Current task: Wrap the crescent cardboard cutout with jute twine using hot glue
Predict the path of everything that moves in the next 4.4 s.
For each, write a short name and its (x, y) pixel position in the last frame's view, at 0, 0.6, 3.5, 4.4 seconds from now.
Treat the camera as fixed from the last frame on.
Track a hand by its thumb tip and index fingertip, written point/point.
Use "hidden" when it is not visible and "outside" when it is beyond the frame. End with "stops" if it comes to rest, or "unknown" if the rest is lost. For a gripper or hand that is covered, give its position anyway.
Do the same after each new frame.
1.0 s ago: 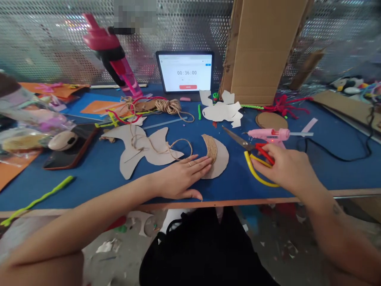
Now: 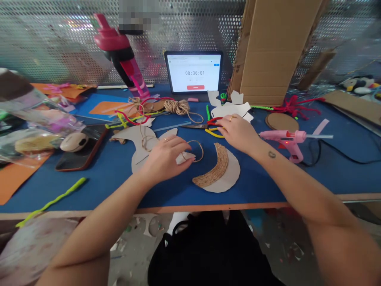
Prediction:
jute twine strand: (192, 143) (184, 142) (169, 154) (170, 151)
left hand: (195, 156)/(191, 153) (179, 144)/(180, 147) (226, 164)/(218, 162) (218, 175)/(224, 180)
right hand: (219, 128)/(215, 126) (228, 150)/(225, 154) (237, 145)/(239, 153) unknown

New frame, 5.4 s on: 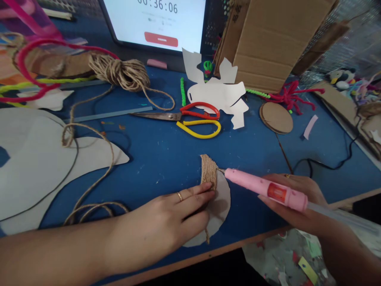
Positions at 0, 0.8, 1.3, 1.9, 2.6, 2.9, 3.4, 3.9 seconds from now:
pink hot glue gun: (266, 188) (266, 187) (266, 184) (268, 188) (268, 190) (262, 181) (266, 193) (272, 222)
right hand: (262, 193)/(260, 188) (265, 193)/(266, 195) (263, 191)/(274, 199) (266, 194)/(277, 201) (266, 196)/(276, 202) (261, 188)/(270, 193) (267, 197)/(274, 201) (274, 218)/(279, 224)

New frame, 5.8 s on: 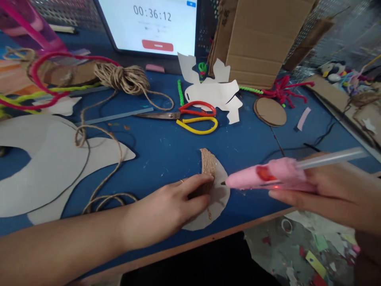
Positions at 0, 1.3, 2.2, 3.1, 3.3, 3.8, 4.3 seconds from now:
pink hot glue gun: (265, 176) (270, 137) stops
twine-covered cardboard crescent: (213, 193) (219, 197) (214, 178) stops
jute twine strand: (107, 179) (113, 178) stops
left hand: (196, 200)/(208, 203) (239, 191)/(223, 188) (213, 203)/(219, 199) (213, 198)/(216, 201) stops
right hand: (277, 190)/(279, 193) (229, 182)/(227, 182) (216, 161)/(221, 163) (217, 157)/(219, 157) (217, 158)/(218, 157) (219, 160)/(216, 156) (219, 171)/(217, 156)

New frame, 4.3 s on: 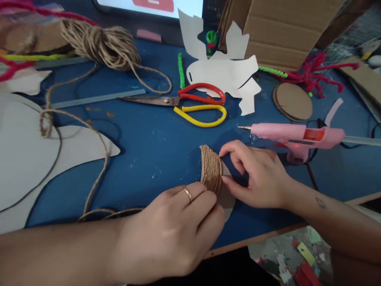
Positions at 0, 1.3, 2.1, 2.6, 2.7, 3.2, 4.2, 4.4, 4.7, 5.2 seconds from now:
jute twine strand: (100, 176) (98, 180) stops
left hand: (215, 219)/(217, 214) (208, 209)/(216, 215) (209, 210)/(217, 215) (208, 208)/(218, 211) (209, 209)/(217, 214) (210, 214)/(214, 216) (211, 212)/(215, 215) (213, 214)/(215, 217) (215, 214)/(217, 218) (217, 215)/(215, 218)
right hand: (224, 175)/(223, 157) (224, 163)/(220, 155) (223, 163)/(218, 154) (223, 171)/(216, 154) (223, 173)/(216, 154) (221, 178)/(216, 154) (217, 184)/(217, 155) (224, 181)/(225, 157) (225, 178)/(224, 156) (222, 179)/(218, 160)

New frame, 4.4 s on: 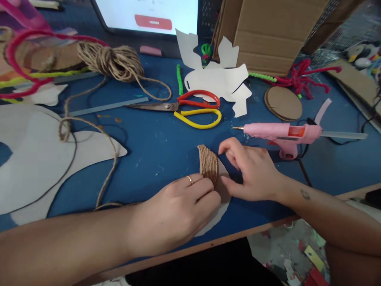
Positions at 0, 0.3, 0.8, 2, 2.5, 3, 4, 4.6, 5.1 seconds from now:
twine-covered cardboard crescent: (215, 184) (215, 183) (214, 185) (210, 198) (212, 199) (213, 203) (210, 208) (208, 209) (206, 208)
jute twine strand: (109, 176) (107, 177) (108, 176) (104, 191) (104, 192) (116, 176) (119, 232) (116, 232) (113, 234)
left hand: (210, 205)/(212, 208) (212, 204)/(214, 208) (214, 205)/(213, 209) (200, 213)/(200, 211) (198, 216)/(198, 211) (200, 195)/(194, 201) (232, 190)/(229, 191) (227, 180)/(228, 180) (227, 177)/(229, 178)
right hand: (220, 176)/(220, 154) (221, 173)/(220, 154) (218, 175)/(215, 158) (219, 181)/(216, 158) (216, 184)/(218, 160) (224, 167)/(219, 159) (229, 161)/(225, 161) (268, 184)/(267, 182) (272, 147)/(267, 138)

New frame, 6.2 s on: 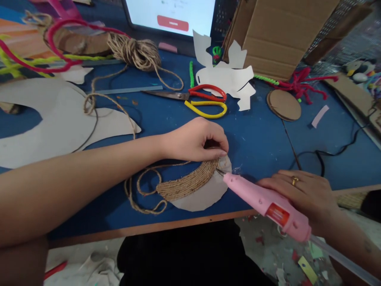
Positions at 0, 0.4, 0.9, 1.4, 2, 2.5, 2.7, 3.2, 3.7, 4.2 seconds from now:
pink hot glue gun: (269, 207) (267, 199) (264, 209) (268, 204) (263, 205) (256, 217) (258, 220) (263, 221) (268, 204) (264, 218)
right hand: (267, 199)/(260, 189) (269, 202)/(265, 191) (271, 208)/(266, 200) (270, 206)/(266, 195) (270, 205)/(265, 196) (273, 211)/(260, 198) (269, 215)/(262, 205) (260, 219)/(269, 217) (267, 202)/(281, 209) (267, 212)/(282, 223)

